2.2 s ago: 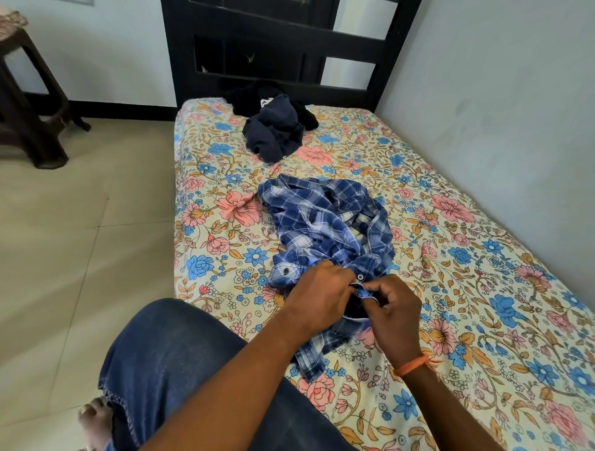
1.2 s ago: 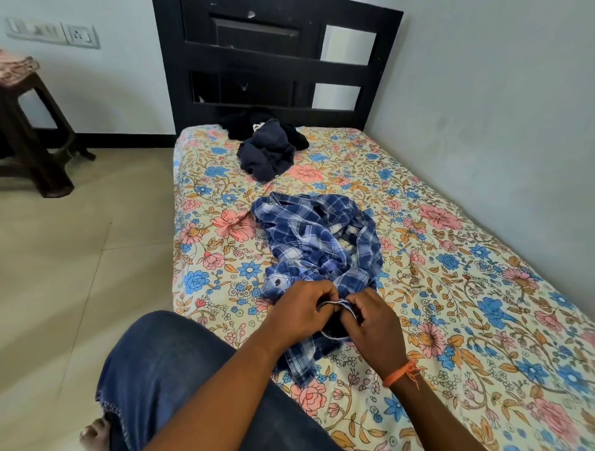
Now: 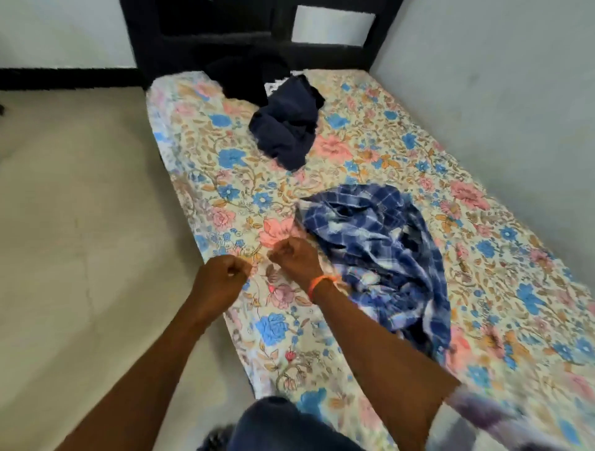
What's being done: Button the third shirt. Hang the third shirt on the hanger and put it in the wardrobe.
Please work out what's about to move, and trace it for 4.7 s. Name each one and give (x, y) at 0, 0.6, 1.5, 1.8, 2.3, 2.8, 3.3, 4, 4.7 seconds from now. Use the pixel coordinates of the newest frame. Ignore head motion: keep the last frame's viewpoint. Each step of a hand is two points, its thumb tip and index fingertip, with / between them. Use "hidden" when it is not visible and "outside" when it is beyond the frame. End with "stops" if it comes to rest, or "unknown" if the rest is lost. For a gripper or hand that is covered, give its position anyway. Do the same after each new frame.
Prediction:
left hand: (246, 269)/(249, 272) outside unknown
right hand: (271, 258)/(278, 259) outside unknown

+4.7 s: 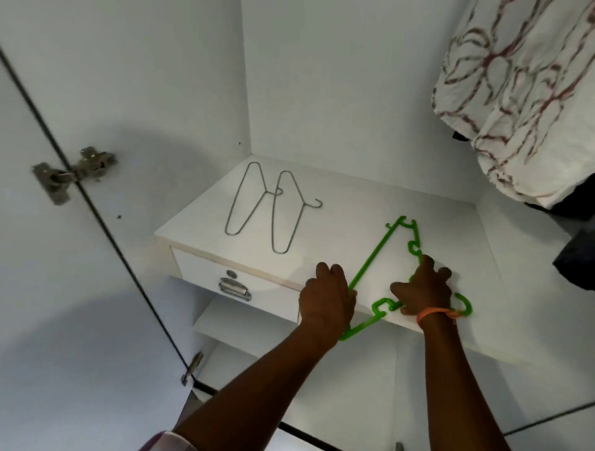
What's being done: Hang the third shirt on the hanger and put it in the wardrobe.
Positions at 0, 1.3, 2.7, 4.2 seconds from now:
green plastic hanger: (390, 277) outside hidden hidden
left hand: (352, 284)/(334, 272) outside unknown
right hand: (393, 289)/(421, 266) outside unknown

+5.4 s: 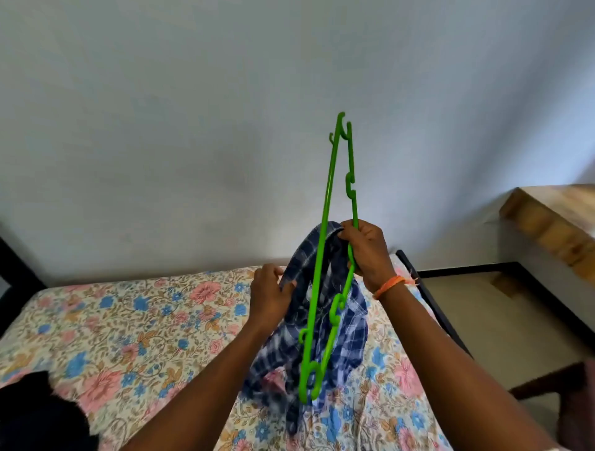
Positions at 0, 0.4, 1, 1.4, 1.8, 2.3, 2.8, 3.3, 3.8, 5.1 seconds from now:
blue plaid shirt: (311, 330) (316, 327) (313, 321) (316, 323) (349, 325) (349, 323) (352, 335) (344, 332) (321, 317) (309, 381)
green plastic hanger: (336, 256) (375, 260) (365, 239) (368, 242) (366, 219) (375, 214) (387, 211) (375, 208) (382, 186) (364, 384)
left hand: (292, 283)/(283, 281) (290, 268)/(305, 275) (324, 270)/(307, 265) (300, 238)/(278, 218) (348, 311)/(340, 304) (350, 294)/(351, 294) (354, 310)/(351, 315) (352, 297)/(343, 305) (378, 311)/(376, 310) (318, 350)/(314, 352)
right hand: (340, 232)/(341, 236) (380, 235)/(376, 242) (382, 218)/(382, 228) (380, 223)/(383, 233) (379, 220)/(386, 227) (386, 217)/(387, 224) (401, 220)/(398, 226) (382, 221)/(382, 226) (391, 209)/(391, 215) (365, 367)/(369, 358)

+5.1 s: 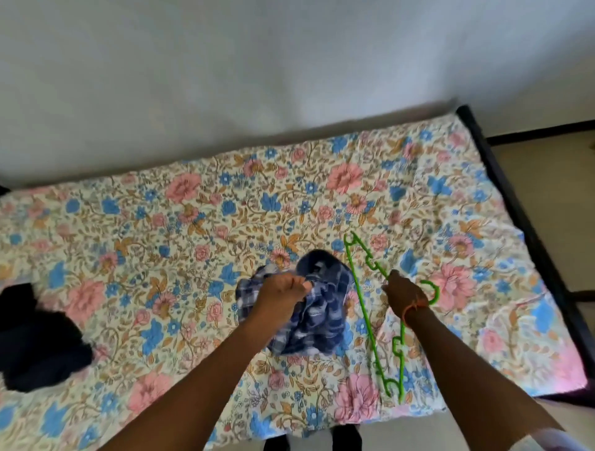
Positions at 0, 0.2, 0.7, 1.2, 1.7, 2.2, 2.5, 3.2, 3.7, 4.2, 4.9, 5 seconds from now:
blue plaid shirt: (305, 309) (311, 303) (297, 295) (288, 296) (291, 294) (302, 296) (317, 301) (319, 293) (310, 316) (175, 316) (134, 361) (136, 375)
green plastic hanger: (384, 307) (377, 301) (376, 292) (376, 292) (376, 292) (376, 292) (376, 292) (401, 277) (471, 95) (229, 126) (211, 207) (218, 224)
left hand: (308, 286)/(300, 291) (316, 284)/(316, 290) (326, 286)/(328, 289) (323, 299)/(321, 301) (331, 310)/(329, 304) (333, 272)/(312, 266) (314, 267)/(312, 255) (299, 235)/(306, 234) (285, 156)/(304, 162) unknown
right hand: (388, 285)/(395, 272) (363, 286)/(372, 278) (332, 288)/(335, 287) (330, 302)/(326, 312) (334, 294)/(329, 311) (348, 316)/(349, 326) (386, 307)/(391, 299) (418, 263)/(427, 252) (543, 98)/(544, 99) (336, 131)/(334, 98) (258, 156)/(237, 123) (218, 132)/(257, 103)

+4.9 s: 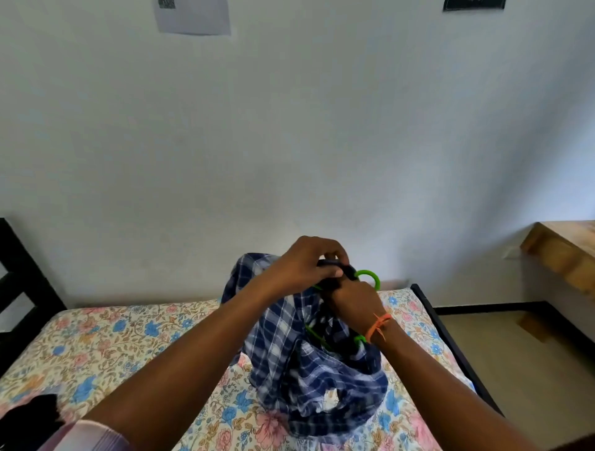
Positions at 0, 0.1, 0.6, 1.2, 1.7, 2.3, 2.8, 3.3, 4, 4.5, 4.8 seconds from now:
blue plaid shirt: (305, 352) (308, 354) (316, 356) (322, 339) (356, 352) (337, 400) stops
green plastic hanger: (325, 312) (334, 313) (333, 310) (345, 302) (379, 323) (367, 380) stops
left hand: (339, 270)/(344, 263) (323, 273)/(325, 261) (303, 298)/(280, 288) (298, 321)/(293, 325) (323, 380)/(319, 377) (333, 419)/(334, 422) (345, 396)/(348, 398) (343, 398)/(345, 402) (346, 403)/(348, 406) stops
right hand: (333, 300)/(331, 292) (330, 294)/(340, 289) (334, 273)/(344, 275) (349, 273)/(365, 281) (372, 292)/(380, 293) (362, 354)/(362, 350) (353, 410)/(355, 411) (353, 406)/(351, 407) stops

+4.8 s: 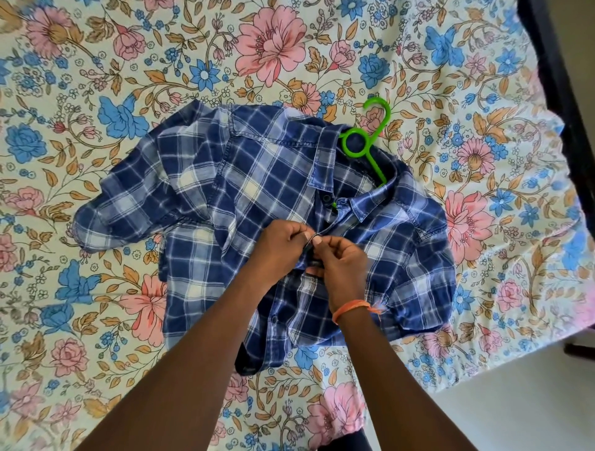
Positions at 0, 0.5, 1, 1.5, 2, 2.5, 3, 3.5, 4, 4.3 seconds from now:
left hand: (310, 232)/(318, 239) (313, 222)/(310, 233) (319, 210)/(322, 199) (336, 196)/(334, 202) (345, 193)/(342, 207) (337, 200)/(340, 209) (340, 202)/(343, 208) (333, 198)/(337, 207) (344, 195)/(338, 205) (340, 196)/(338, 201)
right hand: (315, 240)/(316, 244) (317, 243)/(314, 244) (340, 204)/(341, 212) (342, 211)/(341, 218) (357, 204)/(352, 201) (355, 209)/(350, 201) (347, 205)/(346, 202) (342, 210)/(344, 207) (343, 205)/(344, 202) (342, 205)/(345, 202)

